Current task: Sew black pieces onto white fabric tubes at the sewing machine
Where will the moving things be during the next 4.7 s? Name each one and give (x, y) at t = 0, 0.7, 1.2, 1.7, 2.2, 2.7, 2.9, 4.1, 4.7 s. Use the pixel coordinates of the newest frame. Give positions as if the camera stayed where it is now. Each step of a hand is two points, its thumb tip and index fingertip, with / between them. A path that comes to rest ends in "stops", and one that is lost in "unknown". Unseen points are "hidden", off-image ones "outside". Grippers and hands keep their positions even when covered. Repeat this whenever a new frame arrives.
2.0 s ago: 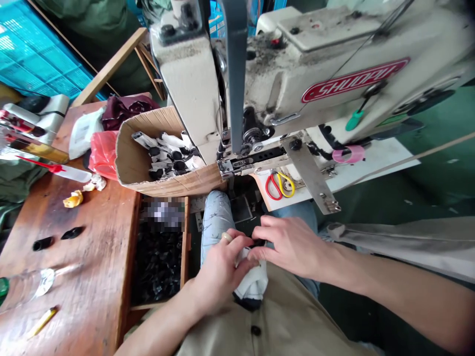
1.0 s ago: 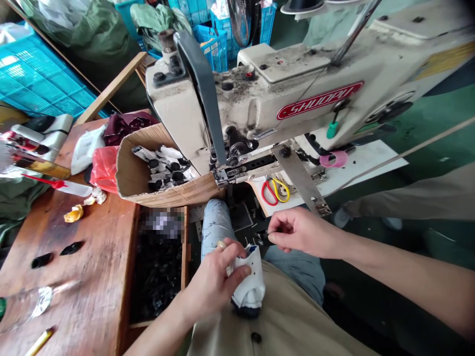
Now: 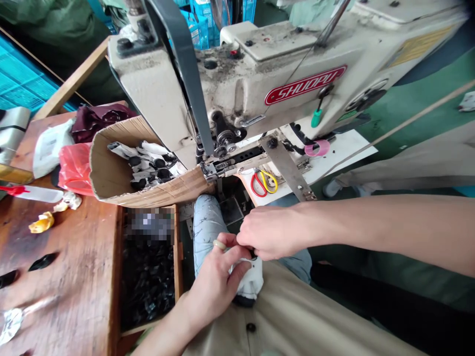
white fabric tube with black end: (252, 280) (242, 253) (247, 267) (244, 268) (245, 267) (257, 288) (252, 288) (253, 287) (247, 288)
small black oval piece: (252, 253) (247, 250) (249, 256) (246, 249) (242, 248) (251, 254) (245, 252) (246, 248) (242, 248)
left hand: (246, 261)/(253, 264) (241, 256)/(249, 260) (246, 266)/(249, 271) (244, 254)/(242, 257) (247, 258)/(246, 249) (253, 275)/(242, 266) (244, 265)/(237, 259) (254, 263)/(246, 263) (242, 255)/(231, 269)
right hand: (260, 246)/(258, 250) (240, 247)/(242, 249) (250, 262)/(252, 255) (252, 248)/(249, 257) (253, 251)/(251, 259) (260, 269)/(266, 260) (253, 261)/(261, 259) (251, 258)/(255, 258) (245, 257)/(245, 259)

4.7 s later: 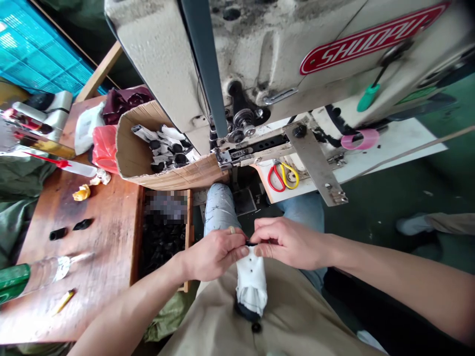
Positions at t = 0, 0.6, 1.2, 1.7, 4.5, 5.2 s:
white fabric tube with black end: (252, 283) (250, 282) (244, 277) (243, 269) (213, 163) (201, 178)
small black oval piece: (250, 242) (246, 245) (242, 237) (239, 235) hidden hidden
left hand: (249, 249)/(237, 261) (246, 257)/(238, 265) (237, 244)/(232, 256) (234, 245)/(234, 253) (212, 167)/(203, 164) unknown
right hand: (252, 252)/(253, 253) (252, 252)/(262, 256) (242, 245)/(245, 247) (245, 238)/(253, 243) (221, 166)/(219, 175) (222, 158)/(226, 179)

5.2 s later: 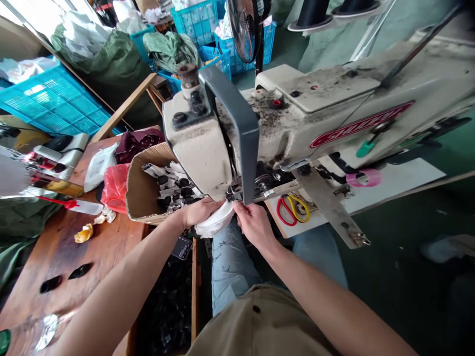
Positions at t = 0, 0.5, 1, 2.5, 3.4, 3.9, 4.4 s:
white fabric tube with black end: (215, 221) (219, 222) (215, 223) (228, 213) (229, 210) (217, 215) (227, 207)
right hand: (235, 200)/(240, 220) (235, 204)/(239, 218) (235, 209)/(232, 215) (235, 204)/(240, 219) (233, 205)/(236, 215) stops

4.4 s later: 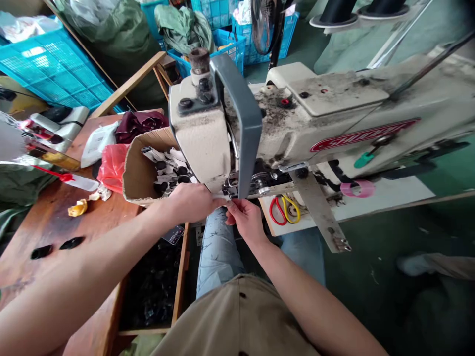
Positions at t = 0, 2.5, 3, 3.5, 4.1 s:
white fabric tube with black end: (221, 199) (197, 203) (193, 230) (194, 253) (191, 259)
red and yellow scissors: (284, 208) (284, 208) (284, 208) (284, 208) (283, 233)

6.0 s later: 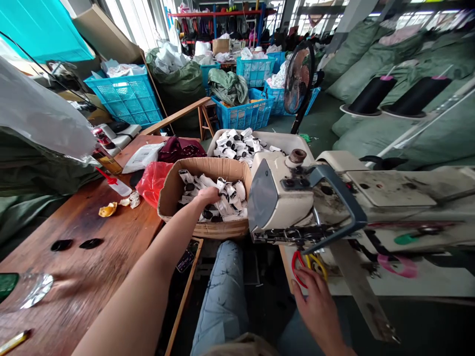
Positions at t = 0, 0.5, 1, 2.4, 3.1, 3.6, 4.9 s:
white fabric tube with black end: (220, 201) (223, 278) (236, 319) (198, 347) outside outside outside
small black oval piece: hidden hidden hidden hidden (161, 289) (232, 308) (303, 351)
left hand: (224, 193)/(221, 191) (219, 270)/(222, 276) (228, 318)/(231, 335) (198, 337)/(197, 338) (137, 355)/outside (224, 340)/(222, 339) outside
right hand: (294, 279)/(293, 271) (247, 294)/(245, 279) (254, 318)/(253, 314) (202, 329)/(210, 331) (163, 294)/(160, 287) (235, 310)/(234, 310) (303, 351)/outside

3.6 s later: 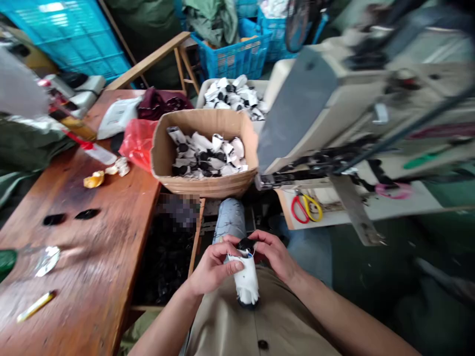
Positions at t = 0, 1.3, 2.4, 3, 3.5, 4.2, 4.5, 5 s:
white fabric tube with black end: (245, 279) (296, 292) (294, 276) (285, 271) (282, 272) (280, 268) (281, 272) (302, 313)
small black oval piece: (246, 244) (312, 263) (301, 256) (288, 256) (282, 251) (279, 239) (287, 242) (299, 272)
left hand: (244, 267)/(241, 267) (312, 283)/(308, 287) (290, 266)/(296, 271) (284, 268)/(286, 272) (290, 268)/(290, 269) (284, 257)/(280, 250) (294, 258)/(287, 254) (307, 289)/(287, 280)
right hand: (249, 245)/(247, 246) (313, 263)/(310, 268) (312, 256)/(315, 263) (291, 262)/(282, 260) (288, 256)/(288, 257) (288, 254)/(282, 259) (294, 253)/(289, 256) (308, 288)/(308, 285)

